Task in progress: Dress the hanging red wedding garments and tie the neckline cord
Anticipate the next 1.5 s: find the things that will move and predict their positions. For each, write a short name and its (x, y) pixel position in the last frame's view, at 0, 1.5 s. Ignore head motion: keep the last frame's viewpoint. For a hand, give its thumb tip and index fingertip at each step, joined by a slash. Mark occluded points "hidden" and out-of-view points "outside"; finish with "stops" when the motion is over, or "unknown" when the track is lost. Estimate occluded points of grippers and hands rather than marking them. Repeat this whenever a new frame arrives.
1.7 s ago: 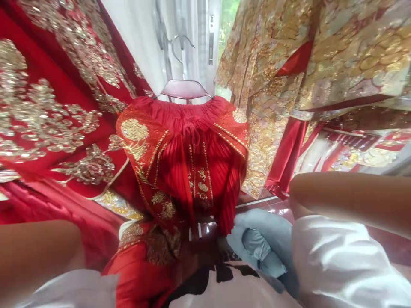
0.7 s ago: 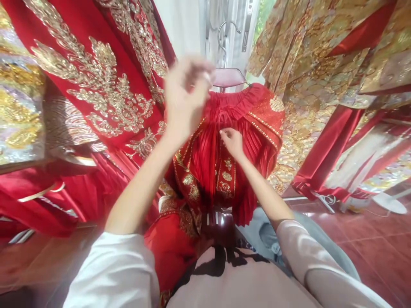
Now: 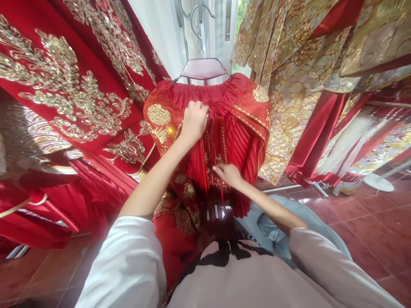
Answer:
left hand: (206, 118)/(209, 114) (207, 138)/(211, 140)
right hand: (215, 168)/(216, 170) (211, 143)/(215, 149)

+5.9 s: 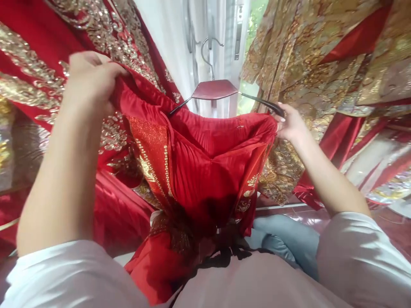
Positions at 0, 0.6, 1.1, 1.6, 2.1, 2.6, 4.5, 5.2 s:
red pleated garment with gold embroidery: (205, 167) (224, 167) (233, 153) (240, 141) (225, 156) (214, 162) (216, 158) (212, 159)
left hand: (130, 81)/(131, 78) (246, 85)/(236, 90) (247, 80)/(237, 91) (248, 80)/(233, 87) (247, 83)/(234, 90) (174, 111)/(170, 111) (174, 105)/(164, 118) (174, 112)/(161, 119)
right hand: (276, 103)/(276, 111) (279, 101)/(282, 110) (287, 92)/(289, 87) (307, 69)/(306, 66) (248, 104)/(238, 106) (253, 100)/(252, 98) (253, 101)/(255, 110) (269, 140)/(278, 125)

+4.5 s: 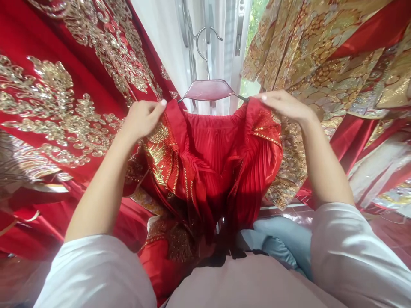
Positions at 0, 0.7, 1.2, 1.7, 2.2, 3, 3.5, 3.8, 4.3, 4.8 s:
maroon clothes hanger with metal hook: (209, 89) (209, 89) (209, 89) (209, 89) (209, 89) (204, 90) (200, 90) (212, 90) stops
left hand: (168, 106)/(158, 121) (169, 114)/(154, 122) (171, 114)/(165, 122) unknown
right hand: (255, 102)/(256, 111) (272, 143)/(281, 127) (269, 146)/(271, 146) (247, 106)/(259, 111) (245, 107)/(250, 105) (247, 92)/(246, 99) (278, 110)/(268, 112) (280, 115)/(278, 115) (241, 98)/(250, 109) (249, 103)/(257, 115)

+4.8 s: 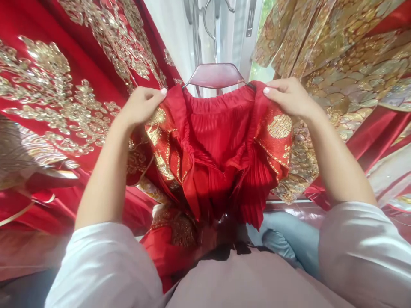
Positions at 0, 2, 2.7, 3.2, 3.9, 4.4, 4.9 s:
left hand: (170, 91)/(162, 111) (218, 193)/(217, 194) (219, 183)/(218, 188) unknown
right hand: (260, 91)/(268, 105) (217, 182)/(215, 187) (218, 168)/(216, 172) (219, 159)/(218, 162) (215, 158)/(216, 168) (217, 183)/(219, 189) (226, 169)/(229, 177)

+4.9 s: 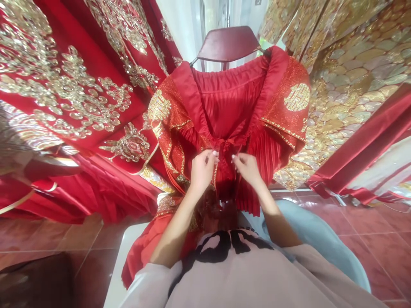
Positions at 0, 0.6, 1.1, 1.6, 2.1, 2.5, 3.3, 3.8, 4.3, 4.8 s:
left hand: (215, 152)/(219, 157) (224, 171)/(223, 181) (218, 173)/(219, 170) (223, 166)/(225, 168) (229, 159)/(222, 169) (226, 159)/(223, 165) (223, 157)/(223, 155) (172, 107)/(169, 105) (226, 136)/(219, 128) (230, 133)/(234, 132)
right hand: (233, 155)/(235, 164) (222, 162)/(221, 165) (223, 162)/(219, 162) (227, 166)/(224, 169) (221, 171)/(223, 179) (223, 159)/(225, 160) (233, 161)/(235, 149) (293, 116)/(289, 117) (244, 118)/(238, 115) (246, 122)/(239, 125)

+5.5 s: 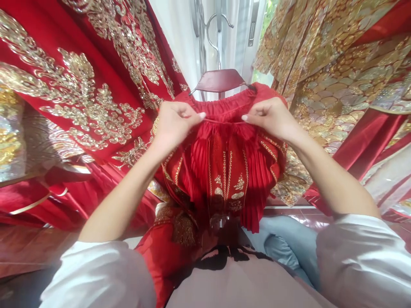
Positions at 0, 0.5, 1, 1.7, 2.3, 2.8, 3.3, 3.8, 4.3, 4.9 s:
left hand: (208, 117)/(195, 127) (173, 121)/(172, 122) (209, 108)/(206, 120) (218, 132)/(217, 134) (202, 129)/(201, 129) (208, 121)/(205, 120) (207, 123)/(201, 123) (206, 127)/(202, 124) (211, 155)/(209, 144) (213, 154)/(213, 152)
right hand: (241, 120)/(254, 127) (234, 140)/(236, 144) (220, 111)/(215, 116) (224, 125)/(217, 123) (238, 125)/(238, 127) (233, 117)/(239, 121) (238, 115)/(245, 120) (234, 125)/(243, 124) (217, 146)/(215, 145) (214, 145)/(214, 151)

